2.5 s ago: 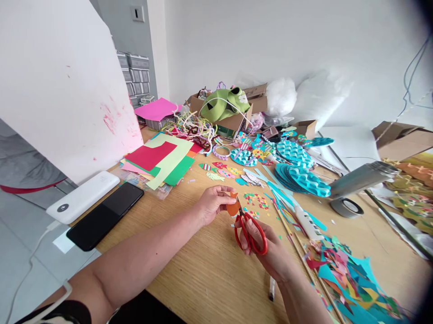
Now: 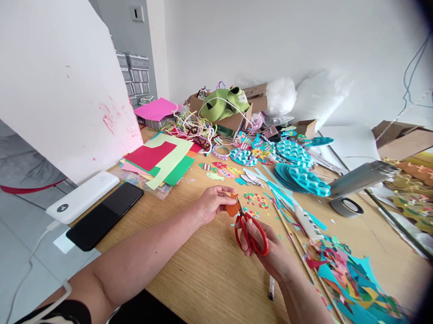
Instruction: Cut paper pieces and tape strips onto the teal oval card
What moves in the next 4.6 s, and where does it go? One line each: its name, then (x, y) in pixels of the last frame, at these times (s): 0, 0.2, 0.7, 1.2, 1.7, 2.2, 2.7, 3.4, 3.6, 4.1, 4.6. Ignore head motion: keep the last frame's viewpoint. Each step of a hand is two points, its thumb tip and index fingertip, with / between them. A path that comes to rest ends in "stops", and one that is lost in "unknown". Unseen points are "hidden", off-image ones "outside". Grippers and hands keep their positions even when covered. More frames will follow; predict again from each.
red-handled scissors: (248, 229) (248, 229) (250, 230) (252, 231) (252, 231) (259, 221) (264, 220) (270, 219) (272, 219) (265, 219) (259, 221)
orange paper fish with stripes: (233, 208) (233, 208) (233, 208) (233, 209) (233, 208) (234, 205) (242, 213) (246, 208) (249, 213) (246, 216) (245, 217)
left hand: (239, 202)/(235, 192) (239, 202)/(235, 192) (240, 202)/(235, 192) (239, 204)/(237, 192) (240, 203)/(236, 192) (241, 201)/(236, 192) (247, 212)/(243, 201) (246, 211)/(248, 212) (241, 216)/(256, 219) (248, 211)/(247, 214) (250, 215)/(245, 217)
right hand: (246, 220)/(237, 230) (246, 219)/(236, 229) (247, 220)/(238, 234) (249, 221)/(241, 234) (248, 221)/(240, 234) (249, 219)/(249, 218) (248, 217)/(257, 216) (261, 212)/(257, 213) (259, 214)/(260, 214) (252, 218)/(258, 213) (245, 221)/(253, 215)

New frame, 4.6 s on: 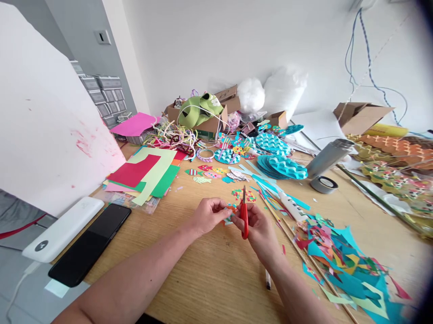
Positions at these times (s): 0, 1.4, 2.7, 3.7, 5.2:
red-handled scissors: (244, 215) (244, 215) (246, 215) (246, 215) (257, 208)
orange paper fish with stripes: (231, 214) (229, 217) (230, 217) (230, 213) (210, 194)
left hand: (235, 212)/(231, 214) (235, 211)/(230, 216) (236, 215)/(231, 217) (236, 211)/(232, 215) (209, 193)/(209, 197)
right hand: (230, 218)/(238, 211) (232, 217)/(237, 210) (233, 216)/(238, 209) (233, 217)/(238, 209) (242, 208)/(250, 204)

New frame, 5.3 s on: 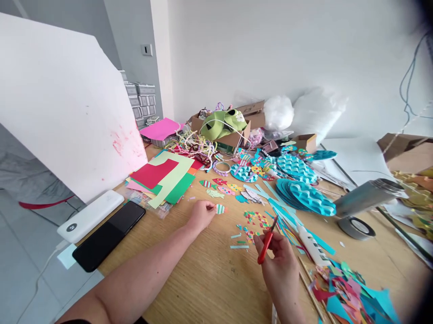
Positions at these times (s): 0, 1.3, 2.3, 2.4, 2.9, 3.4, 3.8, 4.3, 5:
red-handled scissors: (267, 241) (264, 243) (219, 268) (216, 269) (201, 272) (200, 270) (196, 274) (200, 271) (200, 273)
orange paper fish with stripes: (219, 210) hidden (222, 200) stops
left hand: (218, 209)/(218, 212) (233, 216)/(228, 206) (198, 198)/(200, 186) (197, 198)/(200, 185) (194, 200)/(198, 190) (195, 200)/(200, 192) (212, 214)/(215, 212) (246, 213)/(241, 203) (243, 213)/(240, 207)
right hand: (255, 237)/(263, 234) (259, 239)/(265, 236) (224, 267)/(222, 267) (222, 270)/(220, 269) (206, 274)/(206, 269) (205, 272)/(204, 267) (203, 276)/(204, 274) (205, 267)/(206, 273) (206, 266)/(204, 275)

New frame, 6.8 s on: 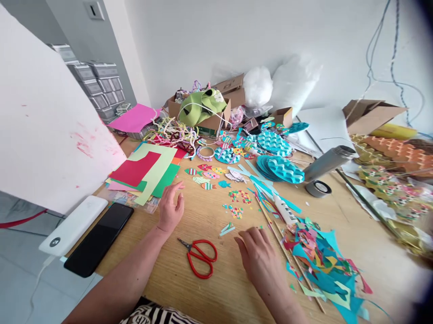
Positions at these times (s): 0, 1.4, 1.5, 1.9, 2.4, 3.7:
black and white pen: (261, 229) (187, 178) (183, 175) stops
long light blue paper strip: (227, 231) (227, 231) (227, 231) (222, 234) hidden (265, 244)
left hand: (181, 194)/(184, 182) (163, 186)/(161, 175) (164, 187)/(163, 176) (169, 187)/(168, 177) (173, 189)/(173, 179) (182, 191)/(182, 194)

